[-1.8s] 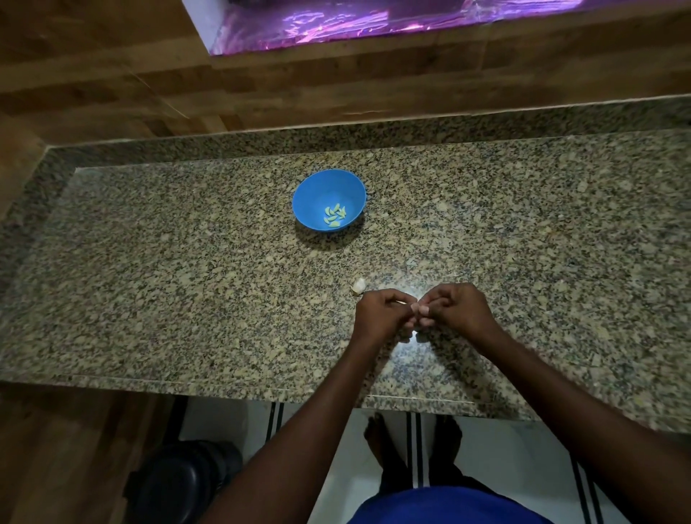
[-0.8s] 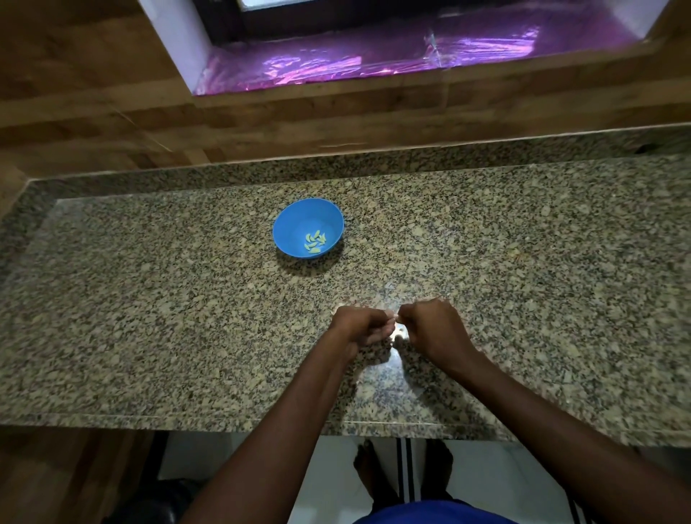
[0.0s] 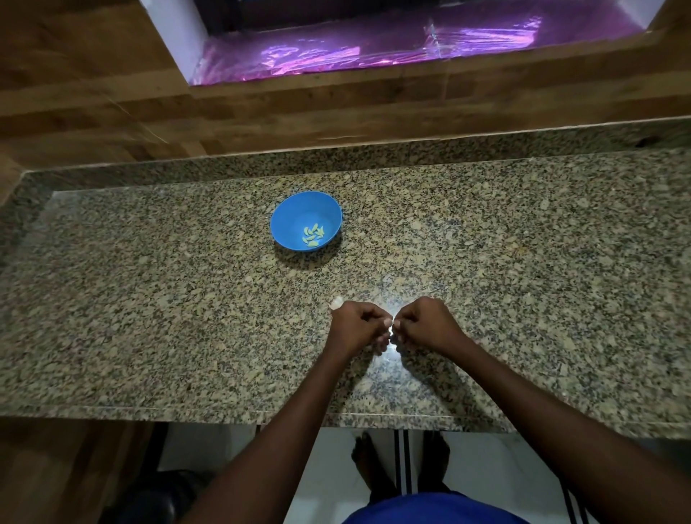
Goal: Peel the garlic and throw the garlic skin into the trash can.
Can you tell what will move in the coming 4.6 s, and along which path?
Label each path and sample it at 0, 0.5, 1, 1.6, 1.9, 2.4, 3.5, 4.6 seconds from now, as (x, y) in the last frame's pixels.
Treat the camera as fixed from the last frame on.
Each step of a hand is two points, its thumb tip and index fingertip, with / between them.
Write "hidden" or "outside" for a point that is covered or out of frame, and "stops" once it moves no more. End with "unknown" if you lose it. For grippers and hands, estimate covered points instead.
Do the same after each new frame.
small garlic clove: (392, 322) (395, 315) (394, 313) (390, 311) (388, 309) (393, 317) (389, 311) (392, 284)
left hand: (384, 322)/(384, 324) (390, 315)/(391, 310) (388, 315)/(388, 311) (387, 312)/(387, 312) (386, 313)/(386, 308) (386, 318)/(388, 319) (385, 310)/(387, 304) (384, 286)/(392, 284)
right hand: (400, 323)/(400, 338) (402, 321)/(400, 329) (406, 316)/(406, 332) (399, 318)/(413, 328) (412, 307)/(405, 320) (398, 318)/(402, 323) (397, 312)/(399, 315) (397, 331)/(396, 331)

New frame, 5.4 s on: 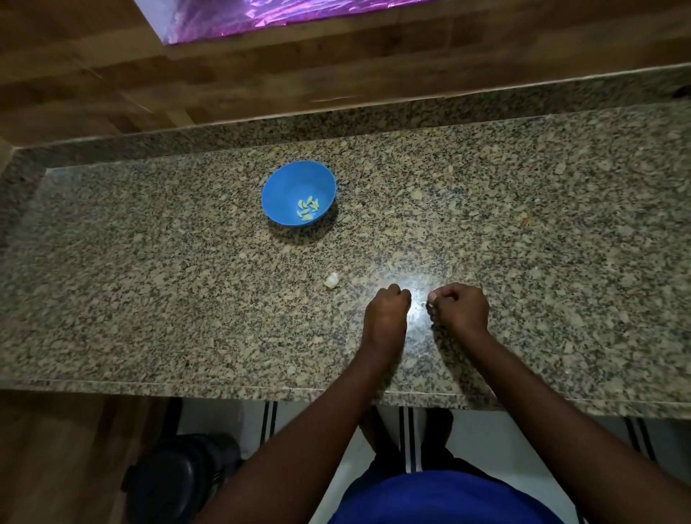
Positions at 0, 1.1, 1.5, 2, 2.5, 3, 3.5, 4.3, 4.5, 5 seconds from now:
small garlic clove: (391, 265) hidden hidden hidden hidden hidden hidden hidden hidden (356, 234)
bits of papery garlic skin: (408, 297) outside outside outside hidden hidden hidden hidden hidden hidden
left hand: (389, 320)/(399, 319) outside outside outside (149, 508)/(155, 509) (124, 507)/(128, 502) outside/(11, 518) (320, 304)/(325, 300) (321, 302)/(327, 297) (302, 282)/(298, 259)
right hand: (432, 296)/(431, 302) outside outside outside (163, 484)/(169, 481) (143, 486)/(152, 487) (27, 503)/(42, 507) (355, 297)/(356, 308) (375, 281)/(381, 272) (357, 239)/(354, 233)

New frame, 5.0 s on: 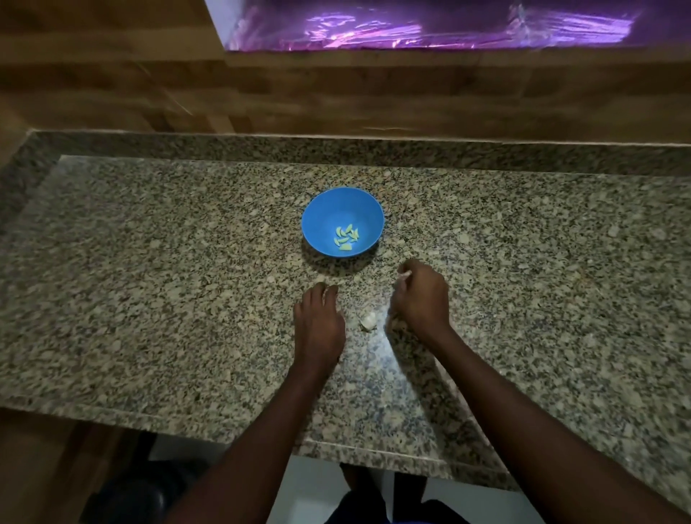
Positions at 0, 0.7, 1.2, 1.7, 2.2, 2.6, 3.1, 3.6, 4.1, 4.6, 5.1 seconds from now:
partial white garlic bulb: (369, 321) (369, 321) (401, 336) (399, 332) (392, 327) (395, 327) (398, 332) (407, 331) (388, 328) (369, 325) (369, 325)
left hand: (335, 318)/(332, 292) (368, 329)/(369, 310) (392, 345)/(398, 331) (399, 339)/(397, 324) (391, 336)/(390, 323) (394, 337)/(390, 327) (397, 341)/(393, 327) (403, 340)/(401, 326) (379, 334)/(376, 310) (386, 365)/(394, 354) (387, 365)/(394, 350)
right hand: (405, 281)/(402, 274) (389, 312)/(385, 318) (404, 343)/(405, 344) (407, 342)/(406, 342) (400, 332)/(398, 335) (399, 335)/(401, 334) (402, 340)/(401, 341) (412, 343)/(409, 340) (423, 344)/(426, 353) (426, 346)/(425, 351) (436, 350)/(428, 357)

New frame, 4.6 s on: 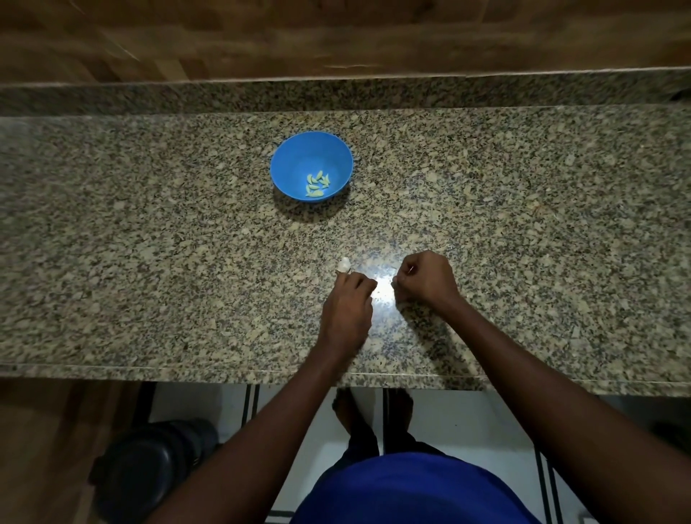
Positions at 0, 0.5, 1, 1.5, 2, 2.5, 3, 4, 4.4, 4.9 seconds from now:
small garlic clove: (396, 281) (398, 283) (394, 284) (389, 285) (393, 285) (391, 284) (387, 280) (375, 287) (393, 279) (396, 279)
left hand: (364, 300)/(371, 289) (365, 299)/(371, 285) (372, 308)/(368, 281) (379, 292)/(376, 278) (397, 290)/(390, 285) (385, 284)/(384, 280) (382, 280)/(382, 281) (373, 287)/(369, 286) (387, 283)/(389, 278) (389, 286)/(392, 285)
right hand: (400, 279)/(399, 283) (410, 281)/(402, 287) (392, 284)/(400, 292) (394, 286)/(394, 289) (392, 284)/(399, 296) (394, 281)/(397, 300) (398, 288)/(403, 301) (400, 285)/(402, 289) (398, 285)/(400, 288) (403, 280)/(407, 284)

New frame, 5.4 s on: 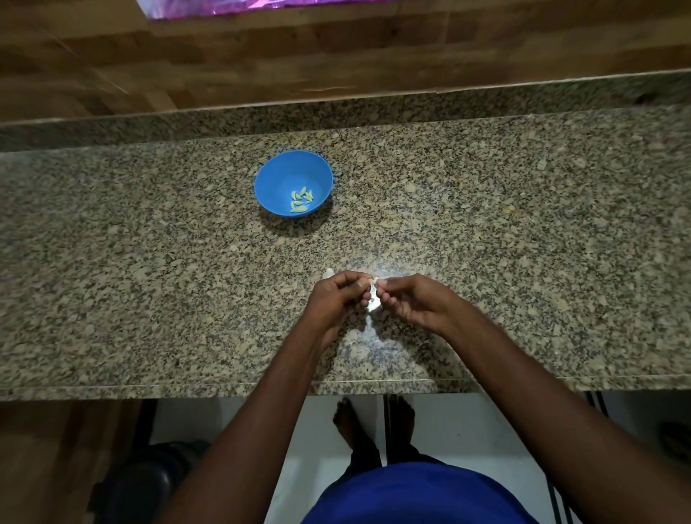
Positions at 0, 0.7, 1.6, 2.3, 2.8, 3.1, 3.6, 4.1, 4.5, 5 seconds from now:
small garlic clove: (373, 283) (363, 290) (371, 292) (362, 268) stops
bits of papery garlic skin: hidden hidden hidden hidden (371, 299) (379, 301) (330, 325) (45, 520) outside outside
left hand: (366, 288)/(370, 284) (360, 298)/(362, 290) (364, 292)/(365, 296) (358, 274)/(364, 266) (370, 304)/(364, 285) (372, 308)/(375, 314) (330, 325)/(331, 321) (42, 523)/(35, 516) outside outside
right hand: (381, 292)/(375, 290) (385, 289)/(382, 291) (381, 287)/(382, 294) (388, 296)/(381, 296) (393, 296)/(380, 297) (393, 304)/(394, 306) (358, 323)/(352, 323) (82, 489)/(85, 501) outside outside

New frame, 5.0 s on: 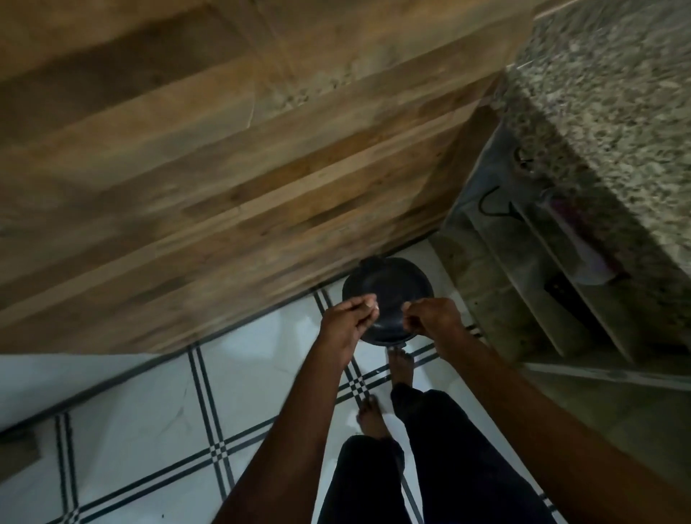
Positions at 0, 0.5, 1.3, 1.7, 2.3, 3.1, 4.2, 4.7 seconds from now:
left hand: (373, 307)/(374, 299) (383, 308)/(384, 302) (432, 271)/(431, 274) (674, 327)/outside outside outside outside outside
right hand: (404, 307)/(404, 314) (402, 304)/(401, 306) (456, 279)/(453, 289) outside outside outside outside outside

